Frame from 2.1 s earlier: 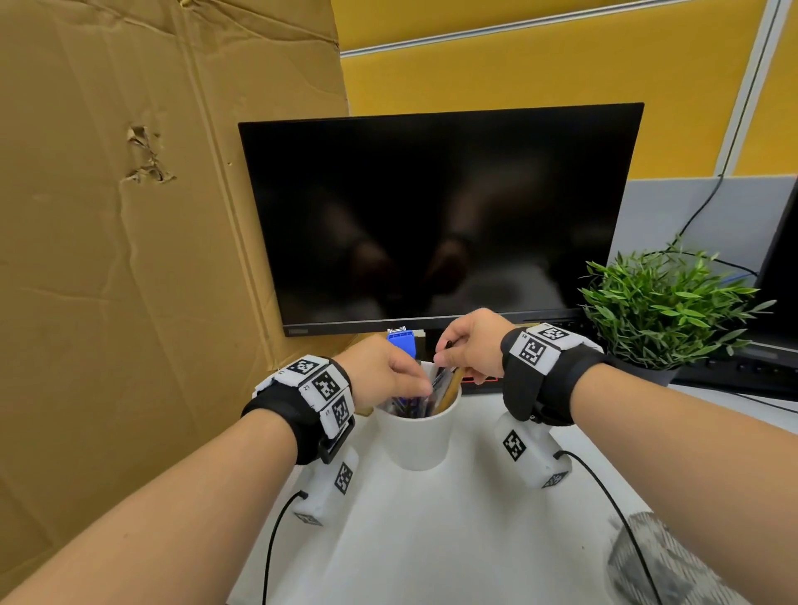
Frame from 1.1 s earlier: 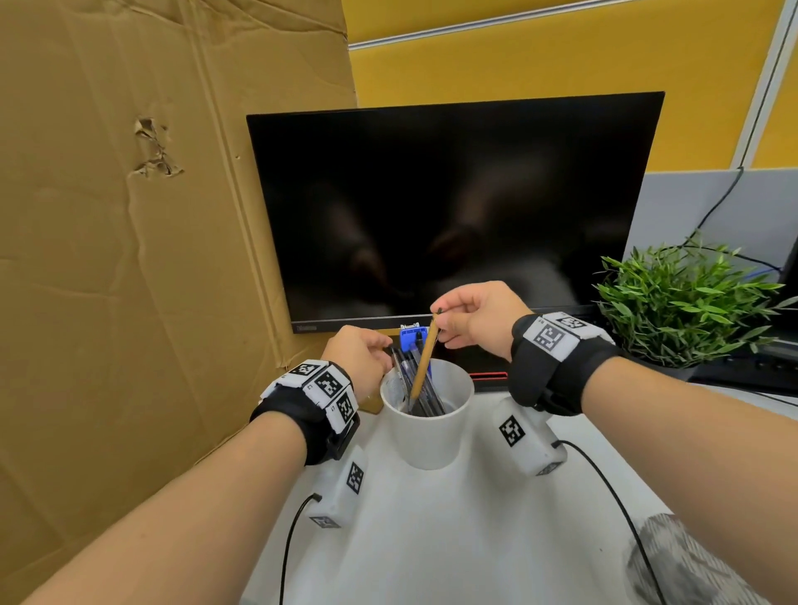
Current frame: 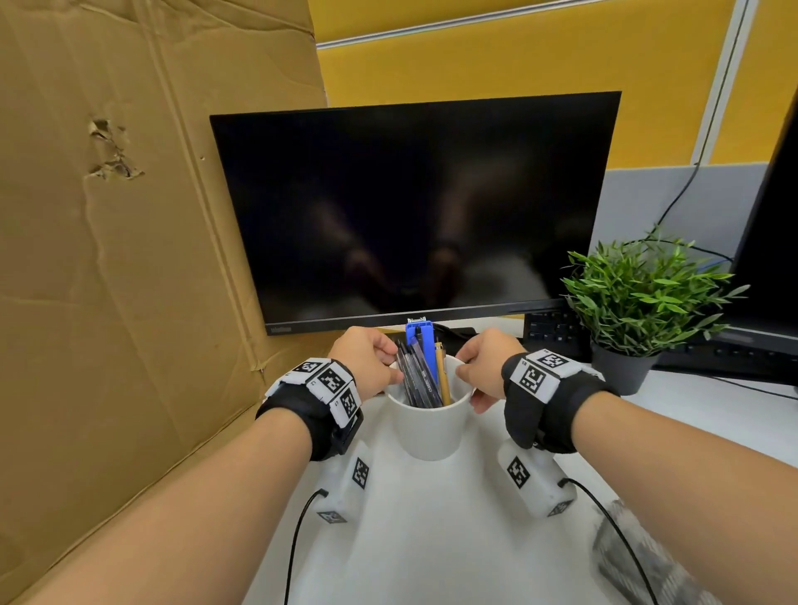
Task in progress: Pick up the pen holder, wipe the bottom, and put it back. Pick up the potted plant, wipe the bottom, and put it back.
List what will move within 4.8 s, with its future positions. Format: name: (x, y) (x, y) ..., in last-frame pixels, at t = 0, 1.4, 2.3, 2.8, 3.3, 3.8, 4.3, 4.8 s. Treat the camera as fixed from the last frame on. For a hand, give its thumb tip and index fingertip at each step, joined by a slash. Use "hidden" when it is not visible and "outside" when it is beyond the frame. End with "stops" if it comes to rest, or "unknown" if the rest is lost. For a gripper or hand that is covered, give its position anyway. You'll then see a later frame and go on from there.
small green plant in black pot: (642, 312) (642, 312) (636, 310) (648, 292) (742, 301) outside (453, 313) (329, 351)
gray plaid cloth: (642, 561) (642, 561) (642, 561) (655, 587) (789, 525) (785, 556) (585, 453) (457, 456)
left hand: (404, 375)/(399, 353) (633, 394)/(582, 348) (678, 359)/(596, 329) (676, 369)/(629, 332) outside/(738, 363) outside (509, 402)/(457, 364) (370, 406)/(328, 368)
right hand: (458, 366)/(455, 365) (685, 432)/(687, 408) (689, 442)/(681, 423) outside/(663, 542) outside/(765, 490) outside/(792, 549) (636, 467)/(581, 441) (476, 451)/(454, 451)

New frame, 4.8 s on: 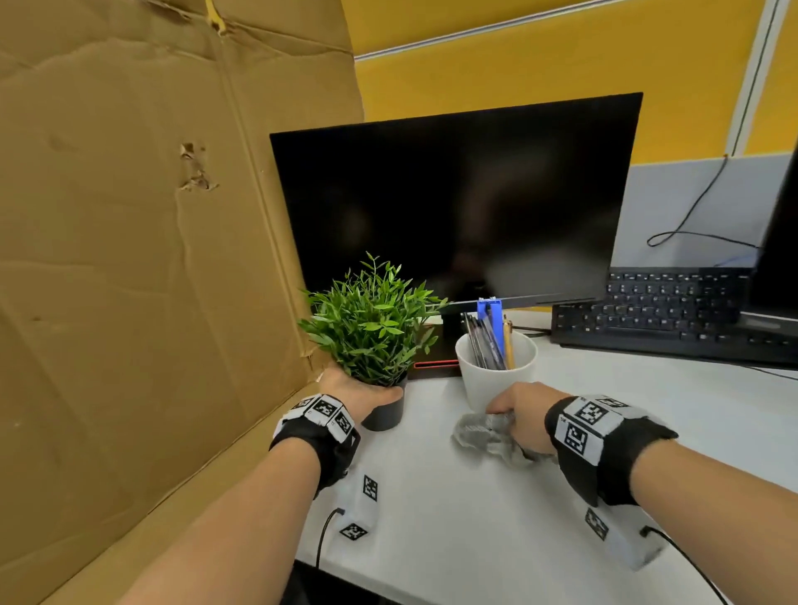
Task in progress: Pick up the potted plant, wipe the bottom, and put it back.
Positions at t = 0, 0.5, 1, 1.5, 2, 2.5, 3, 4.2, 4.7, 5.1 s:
small green plant in black pot: (372, 337) (368, 338) (368, 336) (374, 338) (382, 341) (389, 336) stops
gray plaid cloth: (489, 435) (496, 432) (542, 435) (542, 413) (524, 413) (577, 410) (687, 358) (592, 444) (737, 391) (708, 449)
left hand: (409, 386)/(369, 354) (390, 394)/(360, 358) (418, 395)/(342, 382) (399, 386)/(340, 363) (369, 386)/(366, 375) (479, 391)/(467, 400) (567, 359)/(558, 343) (540, 362)/(530, 366) (537, 362)/(527, 366) (557, 370)/(550, 345)
right hand: (506, 427)/(486, 428) (497, 413)/(492, 408) (545, 416)/(535, 409) (545, 394)/(521, 349) (536, 393)/(510, 370) (599, 399)/(566, 384) (718, 375)/(700, 358) (617, 438)/(587, 443) (772, 397)/(731, 375) (776, 441)/(708, 420)

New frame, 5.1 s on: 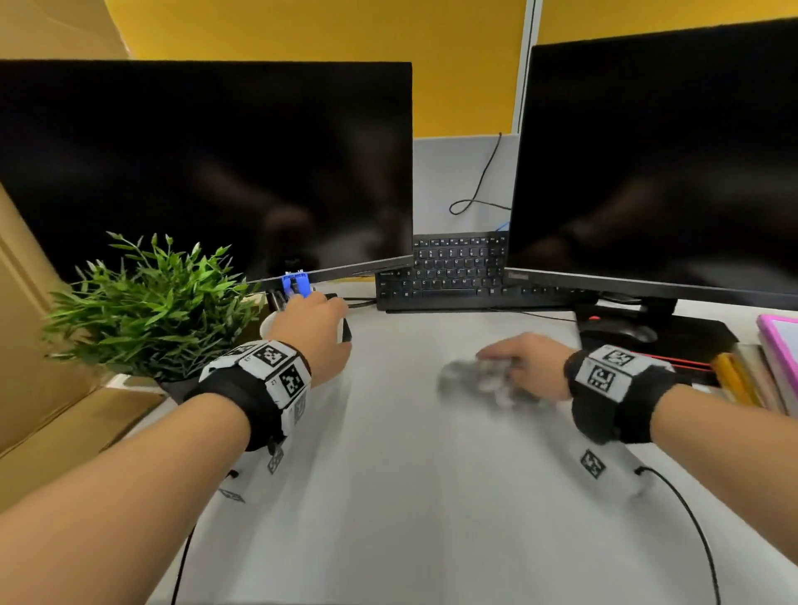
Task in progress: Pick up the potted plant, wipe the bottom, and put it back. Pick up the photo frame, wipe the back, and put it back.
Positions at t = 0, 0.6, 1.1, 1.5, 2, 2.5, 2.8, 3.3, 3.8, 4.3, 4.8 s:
gray plaid cloth: (480, 384) (472, 381) (480, 522) (439, 434) (536, 455) (546, 466) (564, 428) (568, 482) stops
pink photo frame with flower drawing: (783, 347) (783, 347) (783, 347) (783, 347) (783, 347) (783, 347) (783, 347) (783, 347) (748, 366) (737, 370) (764, 329)
left hand: (347, 336)/(345, 313) (310, 452)/(310, 436) (314, 469)/(316, 452) (338, 490)/(340, 464) (388, 535)/(390, 494) (418, 539)/(419, 497) (473, 493)/(467, 463) (595, 399)/(583, 408) outside/(792, 425) outside/(782, 401) outside
right hand: (517, 369)/(479, 360) (492, 381)/(463, 376) (517, 520)/(453, 553) (464, 462)/(424, 456) (587, 522)/(530, 486) (612, 558)/(556, 519) (658, 480)/(597, 452) outside outside outside outside

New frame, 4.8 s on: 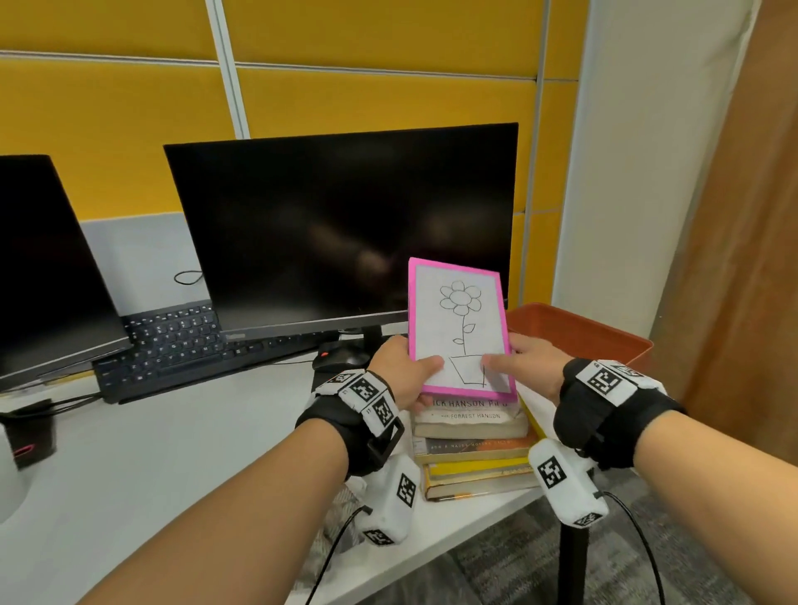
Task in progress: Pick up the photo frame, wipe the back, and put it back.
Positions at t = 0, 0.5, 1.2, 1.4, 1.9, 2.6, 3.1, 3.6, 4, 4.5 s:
gray plaid cloth: (334, 530) (334, 530) (334, 530) (300, 508) (280, 446) (311, 474) (334, 495) stops
pink photo frame with flower drawing: (460, 329) (338, 322) (137, 435) (123, 418) (150, 366) (154, 378) (231, 350) (217, 345) (204, 353) (171, 375)
left hand: (438, 356)/(432, 353) (287, 350)/(273, 324) (31, 423)/(55, 421) (14, 404)/(33, 415) (46, 363)/(71, 346) (82, 361)/(110, 353) (139, 372)/(124, 363) (137, 411)/(142, 406) (151, 407)/(171, 386) (138, 396)/(141, 374)
right hand: (473, 360)/(476, 347) (360, 334)/(352, 305) (125, 500)/(131, 476) (247, 579)/(250, 531) (232, 421)/(225, 421) (113, 540)/(184, 406) (228, 419)/(217, 378) (234, 391)/(242, 354) (230, 397)/(212, 366) (202, 394)/(209, 373)

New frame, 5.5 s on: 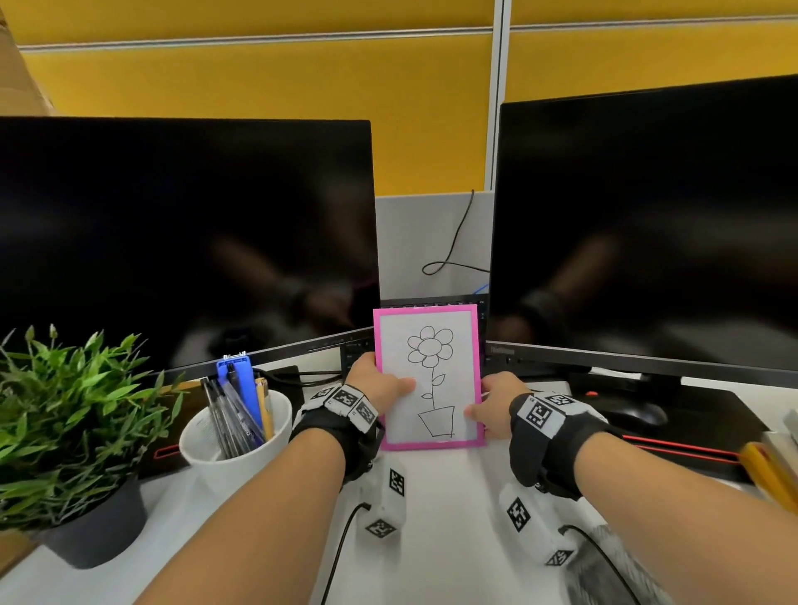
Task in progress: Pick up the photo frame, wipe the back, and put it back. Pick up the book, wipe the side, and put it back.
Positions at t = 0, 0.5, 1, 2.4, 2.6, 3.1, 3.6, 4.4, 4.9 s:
stack of books: (773, 462) (773, 462) (773, 462) (741, 499) (742, 473) (586, 332) (394, 401) (388, 426) (336, 435)
left hand: (416, 385)/(398, 365) (416, 424)/(413, 442) (672, 525)/(677, 479) outside outside (690, 395)/(631, 372) (319, 460)/(301, 420) (282, 490)/(306, 485) (349, 427)/(332, 455)
right hand: (463, 407)/(469, 397) (616, 490)/(598, 422) outside outside outside outside outside/(490, 451) outside/(427, 535) outside/(347, 560)

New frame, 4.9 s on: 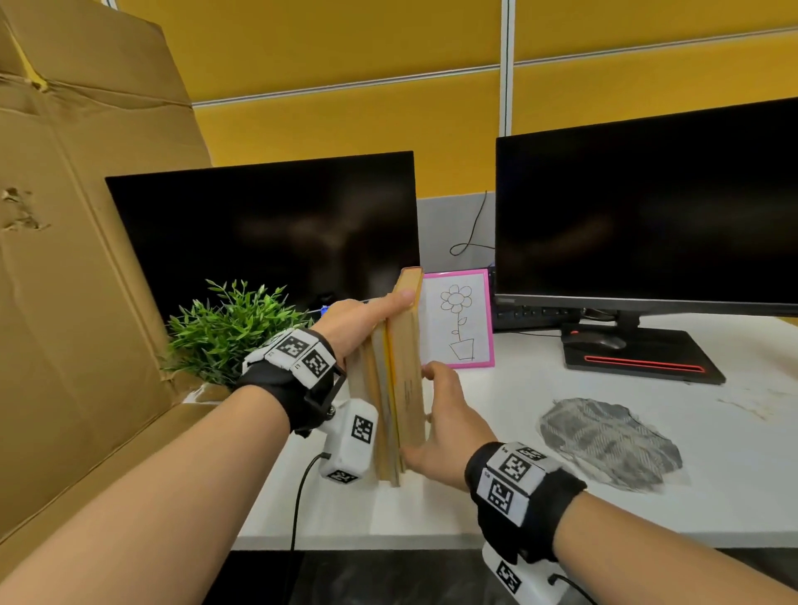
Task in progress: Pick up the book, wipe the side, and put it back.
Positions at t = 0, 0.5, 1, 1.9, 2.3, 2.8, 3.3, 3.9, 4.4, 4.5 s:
gray plaid cloth: (611, 442) (611, 442) (508, 373) (442, 424) (413, 320) (436, 360) (462, 404) (482, 406) stops
left hand: (420, 290)/(407, 322) (412, 305)/(396, 312) (409, 302)/(397, 311) (402, 302)/(396, 305) (406, 306)/(394, 311) (411, 301)/(401, 303) (408, 302)/(401, 301) (413, 301)/(404, 303) (427, 293)/(403, 313) (421, 294)/(399, 310)
right hand: (390, 445)/(417, 366) (496, 408)/(486, 382) (533, 388)/(507, 363) (476, 448)/(460, 437) (431, 354)/(416, 310) (462, 381)/(447, 367) (477, 409)/(458, 406) (400, 415)/(408, 347) (380, 402)/(424, 344) (369, 402)/(416, 348)

